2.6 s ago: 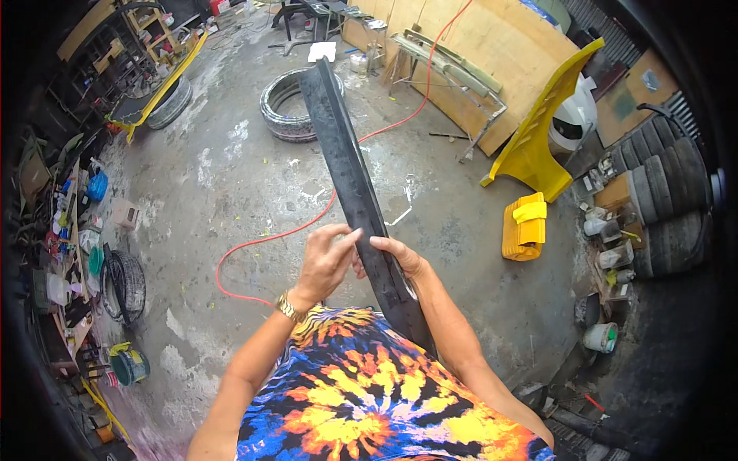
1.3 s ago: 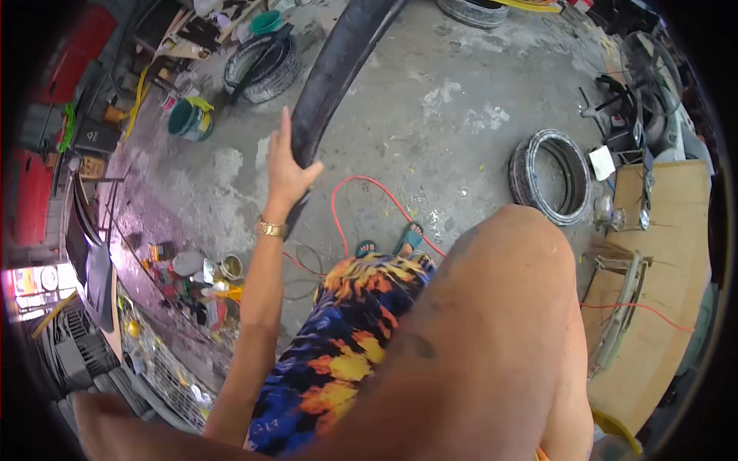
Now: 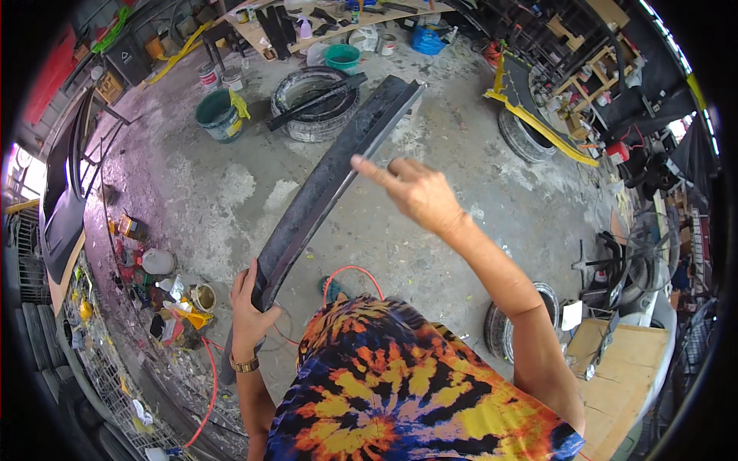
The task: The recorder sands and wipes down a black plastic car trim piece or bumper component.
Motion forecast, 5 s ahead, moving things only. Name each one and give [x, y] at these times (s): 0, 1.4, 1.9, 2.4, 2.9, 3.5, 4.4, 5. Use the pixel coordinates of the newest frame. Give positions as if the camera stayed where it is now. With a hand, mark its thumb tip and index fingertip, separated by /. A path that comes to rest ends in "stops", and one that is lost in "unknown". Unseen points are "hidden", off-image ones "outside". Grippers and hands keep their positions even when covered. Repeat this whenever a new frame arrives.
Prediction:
long black plastic car trim piece: [291, 236] [188, 115] [168, 80] [188, 48] [211, 37] [206, 54] [190, 94] [198, 111]
left hand: [275, 310]/[253, 260] [194, 153]/[178, 138] [160, 103]/[157, 87] [173, 68]/[175, 45] [190, 52]/[204, 33] [200, 49]/[214, 40] [195, 76]/[194, 85] [204, 91]/[204, 101]
right hand: [394, 187]/[353, 163] [321, 162]/[323, 163] [257, 94]/[260, 96] [175, 59]/[179, 66] [230, 30]/[231, 39] [179, 99]/[182, 100] [177, 89]/[179, 93] [199, 87]/[200, 95]

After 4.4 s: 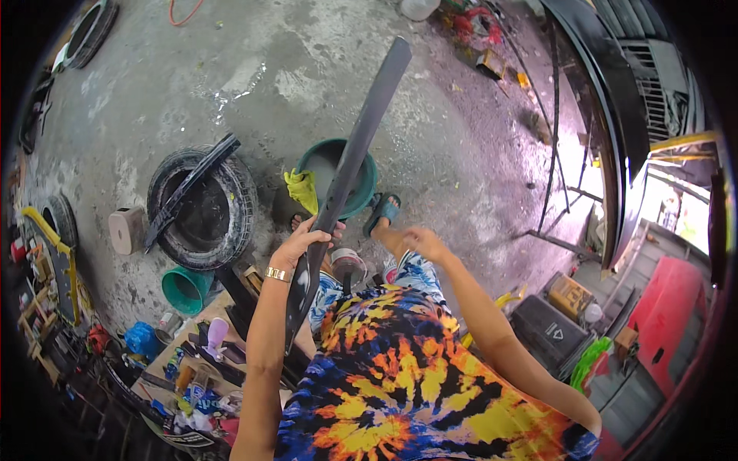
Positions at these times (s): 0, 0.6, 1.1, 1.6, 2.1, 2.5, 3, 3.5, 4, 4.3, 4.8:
long black plastic car trim piece: [337, 196] [346, 185] [354, 181] [348, 181] [331, 199] [323, 215] [331, 210] [343, 206] [384, 224] [376, 222] [368, 223]
left hand: [327, 237]/[336, 223] [333, 222]/[339, 207] [339, 200]/[359, 194] [334, 194]/[352, 188] [309, 201]/[340, 197] [301, 193]/[340, 196] [303, 202]/[338, 197] [339, 226]/[343, 215] [340, 238]/[344, 235] [327, 227]/[323, 220] [322, 226]/[318, 217]
right hand: [404, 238]/[402, 233] [330, 221]/[330, 205] [368, 96]/[372, 91] [317, 183]/[312, 165] [432, 213]/[435, 203] [420, 228]/[424, 217] [342, 231]/[346, 208] [369, 229]/[373, 212] [451, 208]/[458, 195] [439, 217]/[436, 213] [428, 220]/[424, 215]

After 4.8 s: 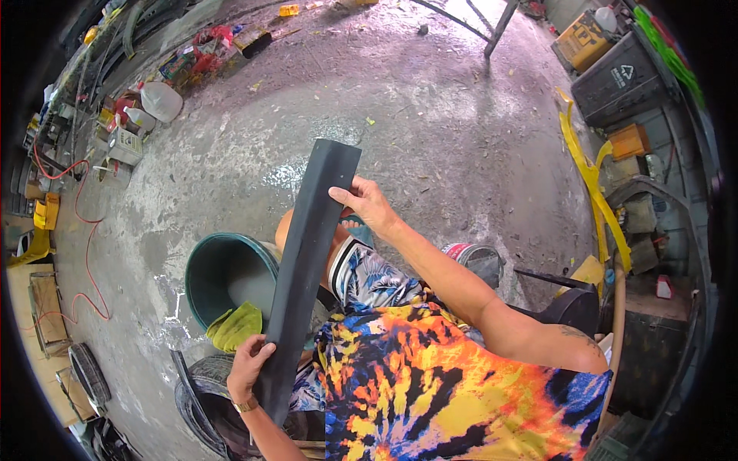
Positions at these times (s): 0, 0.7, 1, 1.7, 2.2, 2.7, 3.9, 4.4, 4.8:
long black plastic car trim piece: [295, 288] [297, 285] [296, 284] [293, 284] [297, 283] [303, 281] [307, 305] [279, 282] [281, 306]
left hand: [272, 347]/[268, 339] [268, 337]/[265, 341] [266, 334]/[264, 342] [264, 330]/[259, 345] [269, 330]/[264, 341] [289, 336]/[267, 337] [286, 359]/[270, 353] [269, 368]/[253, 367] [269, 356]/[252, 354]
right hand: [331, 188]/[328, 190] [352, 162]/[343, 171] [338, 202]/[330, 207] [364, 138]/[355, 146] [350, 161]/[347, 162] [338, 202]/[327, 176] [349, 221]/[343, 216] [348, 185]/[321, 149] [344, 185]/[314, 153]

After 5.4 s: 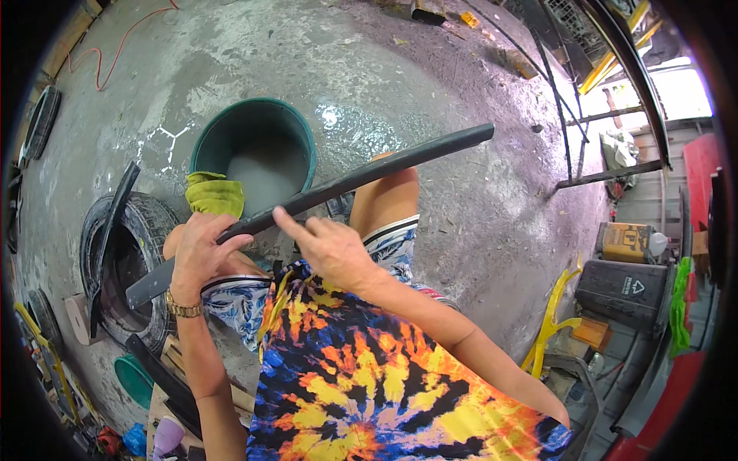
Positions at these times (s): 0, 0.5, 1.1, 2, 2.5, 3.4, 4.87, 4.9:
long black plastic car trim piece: [294, 207] [309, 215] [312, 221] [251, 278] [273, 248] [301, 215] stops
wooden sanding block: [175, 360] [175, 360] [175, 360] [175, 360] [175, 360] [175, 360] [451, 244] [451, 244]
black sandpaper sheet: hidden hidden hidden hidden hidden [173, 377] [443, 243] [443, 244]
left hand: [247, 240]/[234, 226] [253, 257]/[237, 247] [258, 268]/[243, 254] [311, 265]/[291, 211] [191, 338]/[182, 338] [170, 391]/[160, 386] [439, 249]/[435, 208] [439, 249]/[436, 210]
right hand: [310, 239]/[285, 205] [422, 207]/[417, 170] [385, 235]/[377, 201] [356, 258]/[343, 203] [285, 257]/[258, 229] [240, 333]/[217, 327] [456, 266]/[476, 241] [455, 265]/[474, 240]

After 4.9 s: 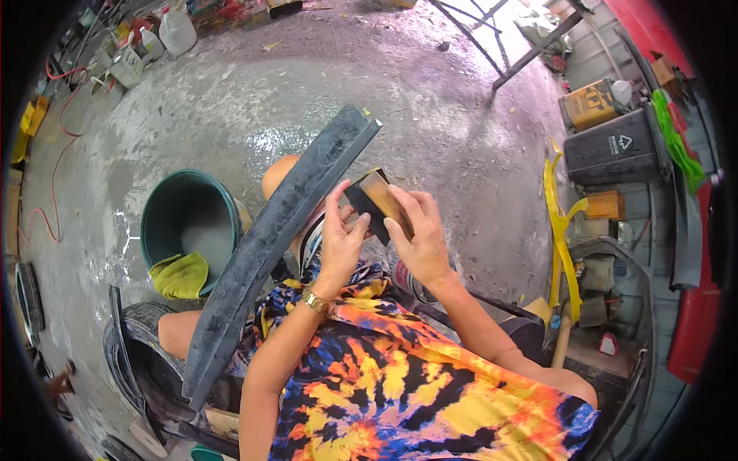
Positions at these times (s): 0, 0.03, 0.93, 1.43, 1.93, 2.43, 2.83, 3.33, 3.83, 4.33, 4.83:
long black plastic car trim piece: [265, 240] [265, 240] [265, 240] [277, 238] [280, 233] [282, 231] stops
wooden sanding block: [385, 202] [385, 203] [385, 214] [363, 192] [343, 190] [350, 172] [334, 186] [341, 186] [337, 200] [325, 213] [320, 211]
black sandpaper sheet: [369, 207] [369, 208] [391, 210] [369, 181] [351, 181] [356, 165] [340, 180] [347, 180] [342, 195] [329, 209] [325, 207]
left hand: [370, 215]/[347, 179] [370, 215]/[348, 180] [321, 257]/[306, 226] [278, 251]/[270, 202] [279, 249]/[271, 200] stops
right hand: [393, 222]/[396, 188] [392, 222]/[395, 188] [381, 232]/[385, 208] [355, 210]/[357, 180] [343, 213]/[335, 186] [342, 206]/[329, 183] [337, 204]/[328, 178] [339, 207]/[331, 181] [346, 210]/[334, 185] [333, 228]/[319, 204] [326, 223]/[317, 196]

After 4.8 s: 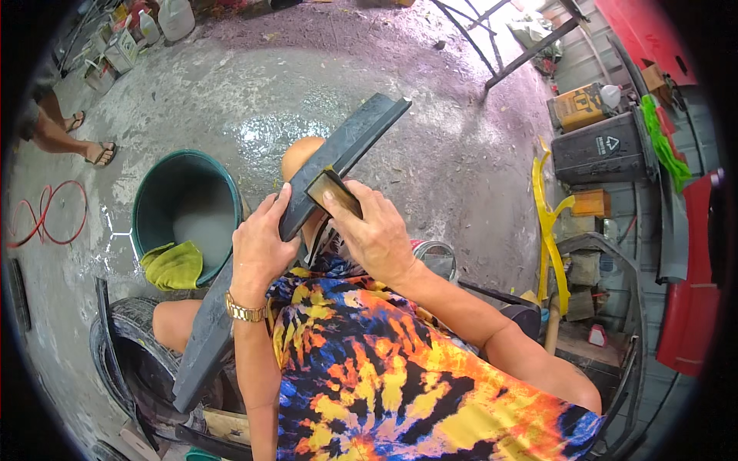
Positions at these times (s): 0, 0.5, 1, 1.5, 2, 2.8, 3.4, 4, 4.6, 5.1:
wooden sanding block: [332, 196] [334, 201] [339, 192] [364, 123] [353, 171] [359, 180] [377, 127] [331, 173] [335, 146] [360, 133]
black sandpaper sheet: [343, 190] [345, 197] [350, 189] [376, 117] [365, 166] [370, 174] [387, 120] [341, 169] [345, 142] [371, 131]
right hand: [342, 207]/[336, 178] [345, 214]/[335, 190] [344, 210]/[338, 184] [362, 155]/[364, 125] [352, 187]/[351, 159] [354, 188]/[349, 159] [374, 157]/[375, 128] [343, 195]/[332, 171] [336, 187]/[328, 160] [355, 169]/[352, 143]

